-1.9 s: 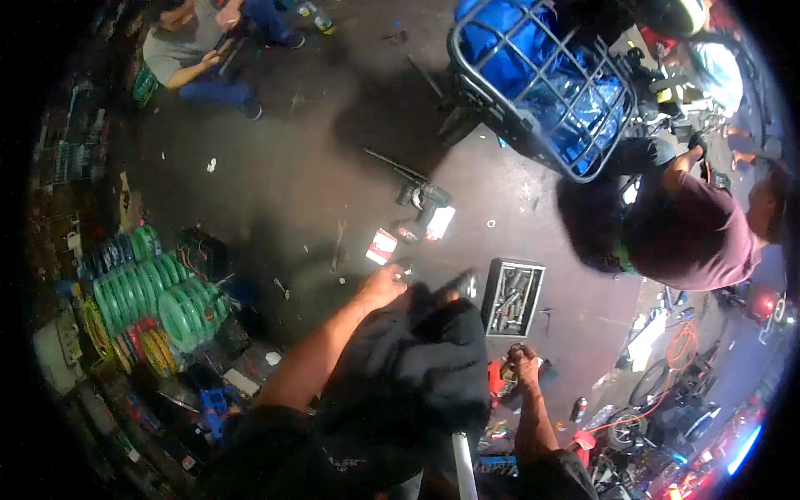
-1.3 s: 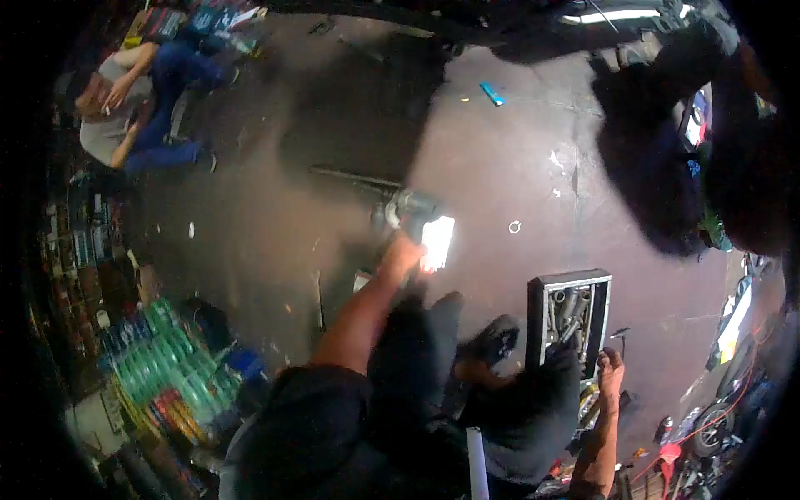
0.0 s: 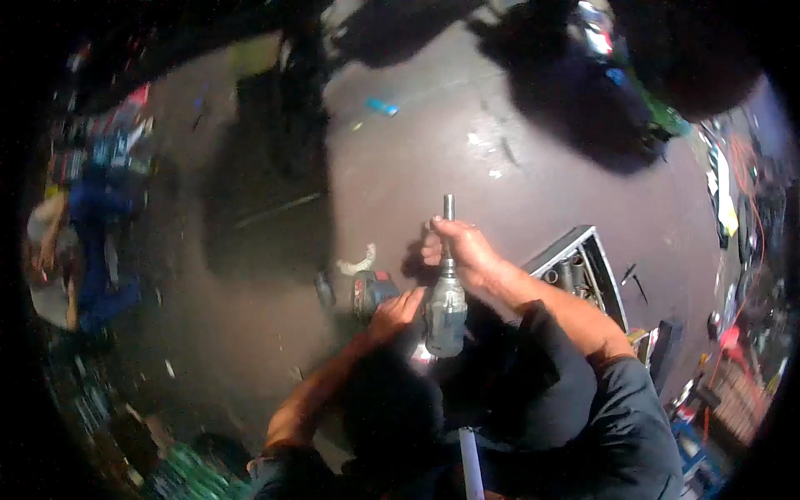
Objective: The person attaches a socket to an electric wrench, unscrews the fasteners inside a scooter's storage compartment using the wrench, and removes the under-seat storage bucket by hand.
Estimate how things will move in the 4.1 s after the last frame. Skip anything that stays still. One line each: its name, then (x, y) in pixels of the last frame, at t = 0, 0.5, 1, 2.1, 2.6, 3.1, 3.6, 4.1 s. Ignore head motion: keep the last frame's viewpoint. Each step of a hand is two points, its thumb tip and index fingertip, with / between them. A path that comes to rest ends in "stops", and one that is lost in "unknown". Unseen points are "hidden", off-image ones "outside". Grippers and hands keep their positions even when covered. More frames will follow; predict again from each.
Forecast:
blue-grey cordless impact wrench: (445, 317) (400, 223) (382, 232) (512, 341) (476, 234) (462, 214) (470, 271) (467, 238)
long steel socket with wide base: (449, 229) (545, 178) (531, 200) (669, 322) (616, 322) (616, 322) hidden hidden
left hand: (418, 313)/(419, 288) (497, 267)/(500, 241) (466, 319)/(486, 283) (573, 365)/(590, 346) (578, 321)/(583, 300) (582, 314)/(575, 281) (560, 351)/(570, 321) (569, 326)/(569, 292)
right hand: (438, 218)/(429, 229) (605, 187)/(590, 175) (578, 193)/(557, 192) (687, 316)/(679, 311) (579, 334)/(588, 328) (592, 336)/(598, 332) (626, 292)/(616, 293) (589, 298)/(598, 290)

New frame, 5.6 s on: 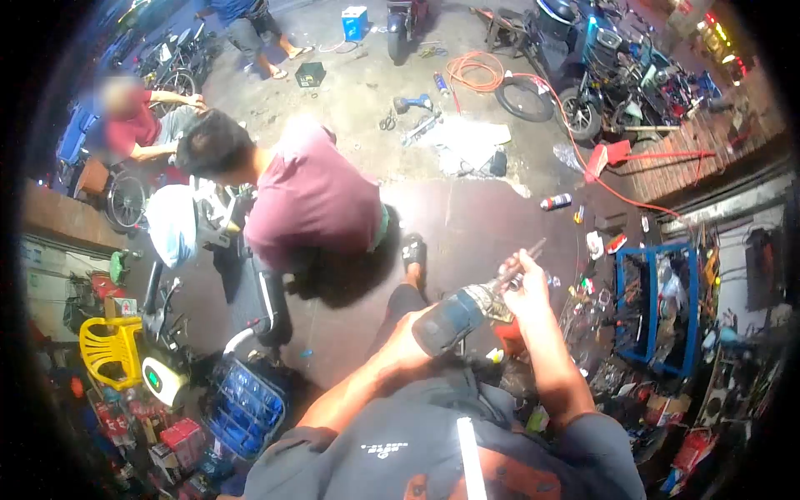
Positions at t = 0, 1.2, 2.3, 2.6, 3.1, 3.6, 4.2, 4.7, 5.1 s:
blue-grey cordless impact wrench: (452, 319) (399, 12) outside outside outside outside outside outside outside
long thin steel extension bar: (522, 261) outside outside outside outside outside outside outside outside
left hand: (455, 342)/(455, 322) (416, 15)/(405, 12) outside outside outside outside outside outside outside
right hand: (524, 251)/(517, 256) outside outside outside outside outside outside outside outside

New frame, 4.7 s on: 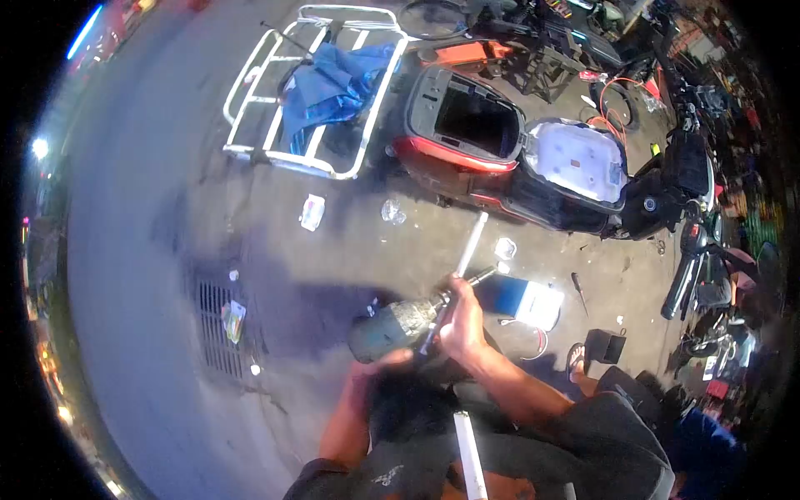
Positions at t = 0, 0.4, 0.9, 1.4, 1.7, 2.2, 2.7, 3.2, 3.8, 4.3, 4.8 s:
blue-grey cordless impact wrench: (392, 329) (370, 278) (388, 274) (381, 271) (375, 276) (387, 256) (344, 256) (448, 216) (430, 157) (407, 152) (359, 186)
slim deep steel socket: hidden hidden hidden hidden hidden hidden hidden hidden hidden (479, 100) (444, 112)
long thin steel extension bar: (459, 272) (453, 272) (473, 274) (478, 267) (478, 267) (478, 267) (478, 267) (478, 267) (478, 267) (478, 267) hidden
screwdriver bit with socket adapter: (475, 280) (444, 262) hidden hidden hidden hidden (498, 317) hidden hidden hidden hidden
left hand: (411, 351)/(411, 315) (374, 299)/(383, 272) (402, 289)/(402, 285) (393, 285)/(396, 279) (385, 278)/(386, 275) (398, 272)/(400, 273) (347, 287)/(354, 268) (455, 244)/(456, 222) (430, 163)/(427, 150) (419, 173)/(427, 149) (392, 208)/(377, 193)
right hand: (457, 277)/(444, 283) (471, 271)/(450, 269) (468, 273)/(471, 277) (426, 282)/(436, 268) (430, 298)/(434, 293) (454, 287)/(455, 287) (518, 298)/(510, 304) (535, 159)/(523, 161) (489, 110)/(482, 119) (477, 90)/(469, 100) (439, 104)/(430, 113)

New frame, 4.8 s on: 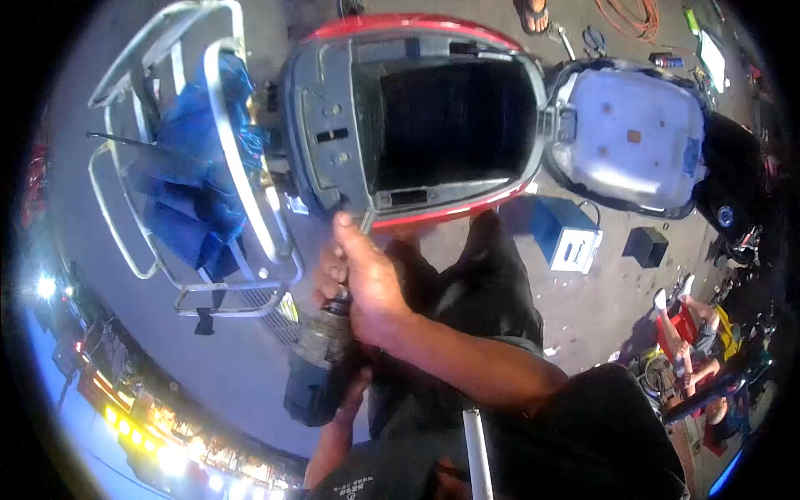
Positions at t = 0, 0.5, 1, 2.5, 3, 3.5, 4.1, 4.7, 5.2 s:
blue-grey cordless impact wrench: (320, 365) (302, 363) (303, 366) (262, 356) (267, 328) (266, 333) (263, 354) (261, 336) (267, 307)
slim deep steel socket: (364, 226) (338, 209) (343, 207) (332, 210) (316, 191) (321, 189) hidden hidden (331, 168)
left hand: (369, 374)/(342, 345) (355, 357)/(320, 328) (355, 366)/(308, 337) (319, 385)/(306, 340) (314, 356)/(302, 334) (318, 356)/(304, 335) (320, 374)/(297, 351) (322, 365)/(311, 339) (324, 342)/(307, 320)
right hand: (345, 213)/(340, 252) (323, 200)/(314, 236) (329, 198)/(314, 237) (299, 194)/(285, 235) (296, 184)/(283, 217) (292, 184)/(285, 213) (279, 198)/(270, 222) (287, 181)/(277, 204) (306, 163)/(296, 186)

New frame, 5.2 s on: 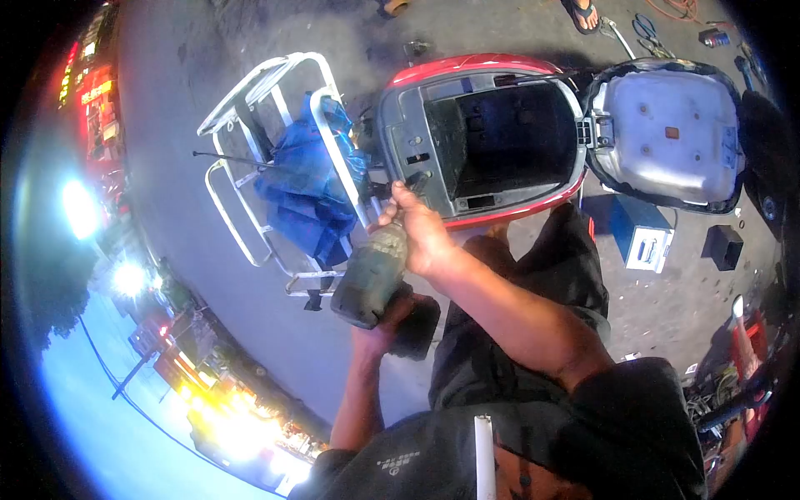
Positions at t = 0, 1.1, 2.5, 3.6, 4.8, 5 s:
blue-grey cordless impact wrench: (371, 276) (364, 240) (365, 269) (342, 292) (475, 302) (508, 298)
slim deep steel socket: (416, 184) (417, 181) (413, 196) (411, 289) (531, 323) (547, 319)
left hand: (409, 302)/(399, 287) (364, 276)/(355, 243) (385, 306)/(380, 280) (388, 310)/(375, 284) (497, 329)/(498, 310) (523, 322)/(525, 306)
right hand: (399, 181)/(393, 197) (436, 199)/(443, 188) (429, 191)/(424, 174) (436, 279)/(430, 271) (570, 318)/(553, 305) (598, 283)/(590, 276)

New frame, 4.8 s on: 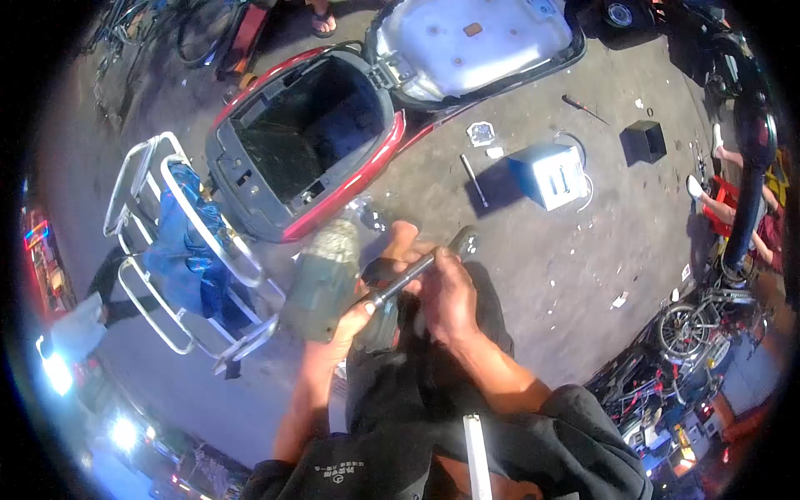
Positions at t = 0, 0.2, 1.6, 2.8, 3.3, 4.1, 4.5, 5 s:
blue-grey cordless impact wrench: (322, 281) (380, 273) (293, 300) (223, 328) (188, 270) (168, 250) (172, 241) (181, 210)
slim deep steel socket: (402, 280) (442, 278) (359, 244) hidden (213, 197) (209, 196) (211, 188) hidden
left hand: (368, 304)/(357, 282) (414, 293)/(406, 274) (327, 321)/(318, 299) (216, 347)/(198, 315) (202, 294)/(198, 270) (184, 268)/(200, 253) (184, 263)/(185, 239) (155, 229)/(156, 205)
right hand: (444, 249)/(418, 247) (496, 220)/(483, 218) (375, 199)/(347, 218) (228, 204)/(221, 225) (219, 173)/(204, 191) (211, 167)/(204, 183) (219, 161)/(206, 178) (230, 169)/(228, 152)

